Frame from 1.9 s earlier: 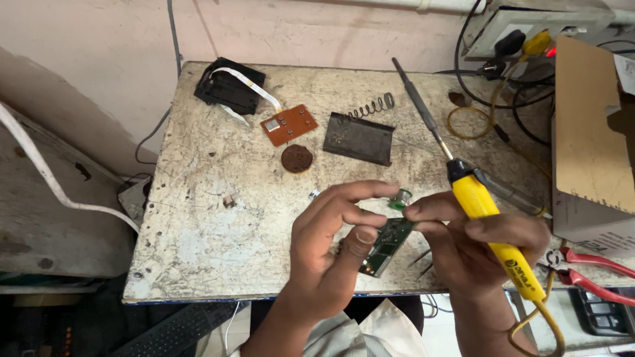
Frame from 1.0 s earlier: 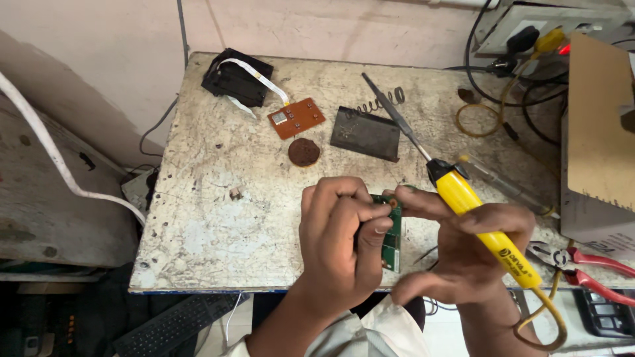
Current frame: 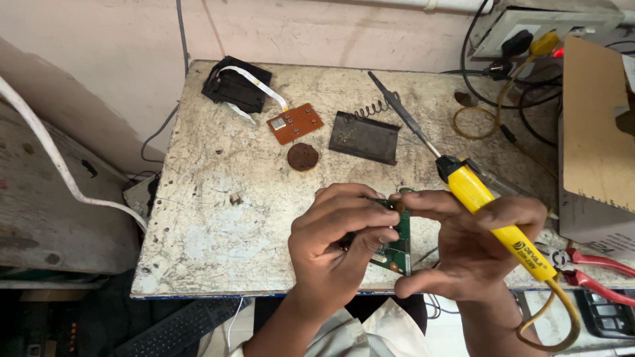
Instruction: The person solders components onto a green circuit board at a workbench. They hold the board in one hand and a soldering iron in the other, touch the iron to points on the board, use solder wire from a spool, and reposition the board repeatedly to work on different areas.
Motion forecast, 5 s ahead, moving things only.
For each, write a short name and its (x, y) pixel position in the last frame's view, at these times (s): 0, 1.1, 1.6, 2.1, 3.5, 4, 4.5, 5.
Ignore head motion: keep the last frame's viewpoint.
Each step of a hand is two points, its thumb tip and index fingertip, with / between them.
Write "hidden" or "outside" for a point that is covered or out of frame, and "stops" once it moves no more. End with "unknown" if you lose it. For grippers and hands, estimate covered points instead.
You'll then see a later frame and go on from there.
green circuit board: (385, 238) (381, 237) (388, 243) (390, 254) (379, 258) (350, 267) (326, 280) (323, 296)
yellow soldering iron: (457, 176) (455, 174) (467, 181) (466, 192) (492, 205) (544, 229) (497, 211) (469, 225)
left hand: (396, 230)/(390, 214) (389, 226)/(383, 217) (394, 228)/(387, 214) (402, 243)/(392, 232) (380, 275)/(369, 260) (348, 297)/(333, 278) (314, 310)/(305, 288) (306, 331)/(298, 305)
right hand: (412, 295)/(487, 209) (407, 292)/(483, 208) (411, 301)/(494, 219) (409, 312)/(492, 238) (439, 322)/(505, 249) (579, 251)/(556, 225) (572, 214)/(521, 210) (545, 224)/(489, 224)

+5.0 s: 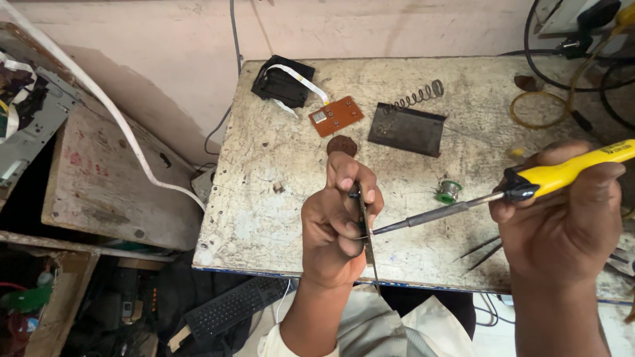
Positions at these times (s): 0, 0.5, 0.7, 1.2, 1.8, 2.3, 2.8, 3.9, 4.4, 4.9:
green circuit board: (367, 230) (367, 233) (369, 233) (350, 230) (342, 232) (340, 226) (333, 225) stops
yellow soldering iron: (524, 184) (523, 187) (528, 189) (518, 209) (508, 206) (503, 204) (505, 230) (511, 221) (514, 232) (511, 231)
left hand: (351, 253)/(345, 239) (351, 252)/(347, 241) (354, 247)/(347, 237) (333, 242)/(331, 231) (322, 243)/(324, 231) (326, 247)/(324, 234) (311, 237)/(318, 226) (321, 239)/(320, 228) (322, 240)/(319, 230) (324, 233)/(320, 225)
right hand: (616, 180)/(548, 182) (614, 180)/(545, 187) (618, 183)/(552, 190) (605, 207)/(551, 205) (584, 213)/(543, 207) (579, 213)/(547, 205) (577, 243)/(566, 215) (580, 235)/(566, 205) (587, 251)/(569, 218) (584, 249)/(563, 215)

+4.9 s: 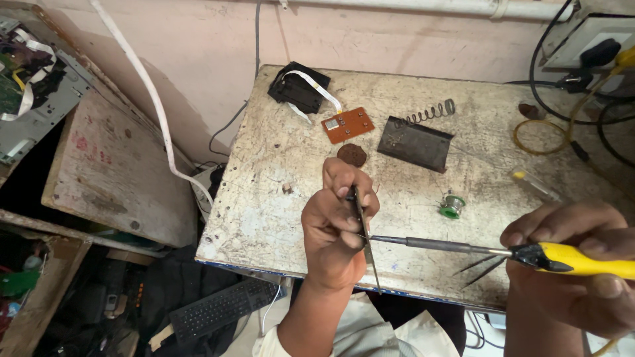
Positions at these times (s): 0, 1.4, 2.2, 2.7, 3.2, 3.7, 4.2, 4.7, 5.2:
green circuit board: (365, 230) (364, 229) (373, 242) (375, 248) (377, 248) (382, 248) (384, 248) (379, 251) (371, 253)
yellow soldering iron: (536, 256) (536, 257) (544, 255) (543, 256) (539, 251) (545, 252) (548, 247) (546, 249) (586, 241)
left hand: (358, 241)/(348, 233) (355, 247)/(348, 237) (353, 256)/(353, 243) (354, 262)/(355, 249) (358, 261)/(356, 249) (364, 263)/(361, 251) (373, 270)/(365, 254) (369, 270)/(361, 257) (351, 267)/(352, 254)
right hand: (613, 280)/(592, 244) (611, 277)/(592, 246) (626, 275)/(595, 236) (626, 269)/(593, 236) (625, 259)/(581, 245) (631, 262)/(586, 245) (629, 260)/(586, 243) (622, 261)/(584, 246) outside/(594, 239)

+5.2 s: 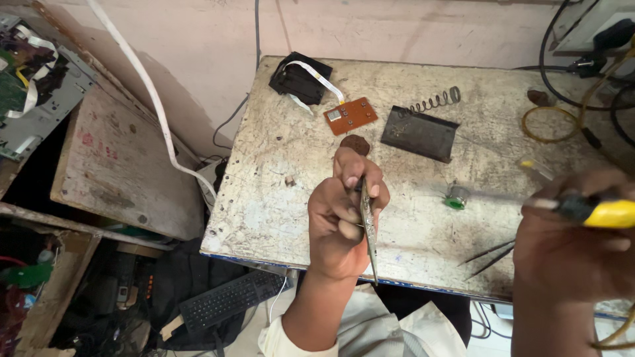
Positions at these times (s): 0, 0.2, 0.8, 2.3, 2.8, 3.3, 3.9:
green circuit board: (368, 223) (383, 219) (422, 225) (428, 219) (422, 219) (420, 220) (414, 229)
yellow soldering iron: (583, 210) (539, 173) (502, 217) (507, 204) (509, 200) (505, 197) (509, 205)
left hand: (348, 235)/(350, 225) (376, 239)/(372, 225) (438, 245)/(429, 235) (446, 247)/(424, 237) (443, 237)/(430, 222) (439, 239)/(437, 220) (441, 254)/(434, 243)
right hand: outside/(591, 208) (584, 281)/(553, 217) (441, 255)/(515, 252) (456, 245)/(537, 237) (469, 245)/(547, 230) (474, 239)/(546, 217) (468, 243)/(549, 232)

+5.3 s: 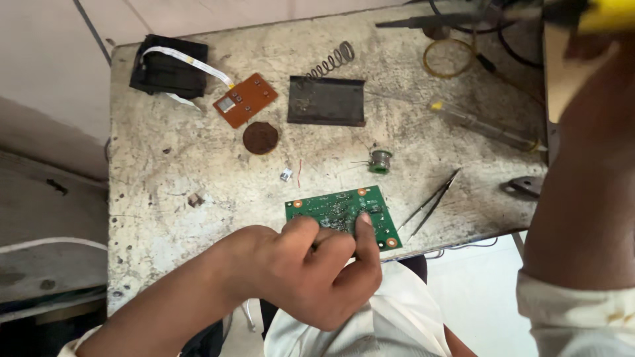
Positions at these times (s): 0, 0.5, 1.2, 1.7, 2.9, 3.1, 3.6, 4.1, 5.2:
green circuit board: (340, 220) (291, 207) (299, 193) (296, 193) (297, 193) (300, 194) (304, 195) (316, 203) (326, 208)
yellow soldering iron: (566, 12) (405, 75) (400, 82) (396, 83) (393, 87) (393, 86) (400, 83) (500, 38) (466, 78)
left hand: (360, 251)/(349, 229) (300, 208)/(293, 219) (306, 198)/(293, 207) (305, 195)/(290, 208) (306, 193)/(293, 209) (306, 200)/(293, 207) (314, 199)/(300, 205) (324, 205)/(317, 219) (333, 205)/(322, 231)
right hand: (627, 33)/(604, 15) (448, 34)/(422, 55) (434, 36)/(413, 61) (426, 35)/(405, 65) (420, 41)/(401, 69) (420, 38)/(400, 69) (428, 34)/(410, 62) (570, 1)/(519, 35) (541, 1)/(485, 62)

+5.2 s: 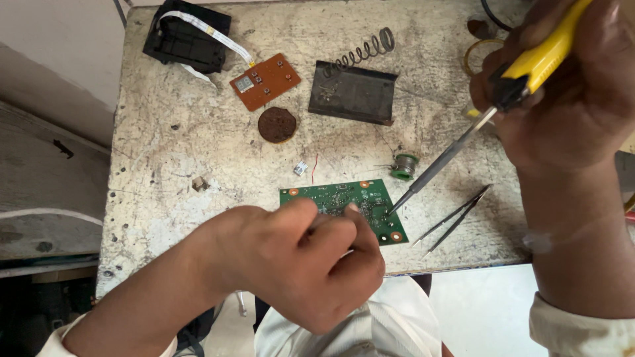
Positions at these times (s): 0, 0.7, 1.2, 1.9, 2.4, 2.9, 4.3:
green circuit board: (340, 214) (347, 201) (352, 206) (353, 224) stops
yellow soldering iron: (513, 87) (573, 32) (561, 45) (549, 89) (548, 90) (544, 92) (555, 96)
left hand: (349, 213)/(333, 238) (374, 221)/(346, 223) (361, 224)/(344, 234) (353, 224)/(335, 250) (357, 228)/(348, 245) (366, 226)/(348, 243) (365, 229)/(348, 245)
right hand: (623, 7)/(539, 72) outside/(574, 55) (625, 30)/(570, 50) outside/(568, 68) outside/(570, 69) outside/(567, 68) outside/(581, 73)

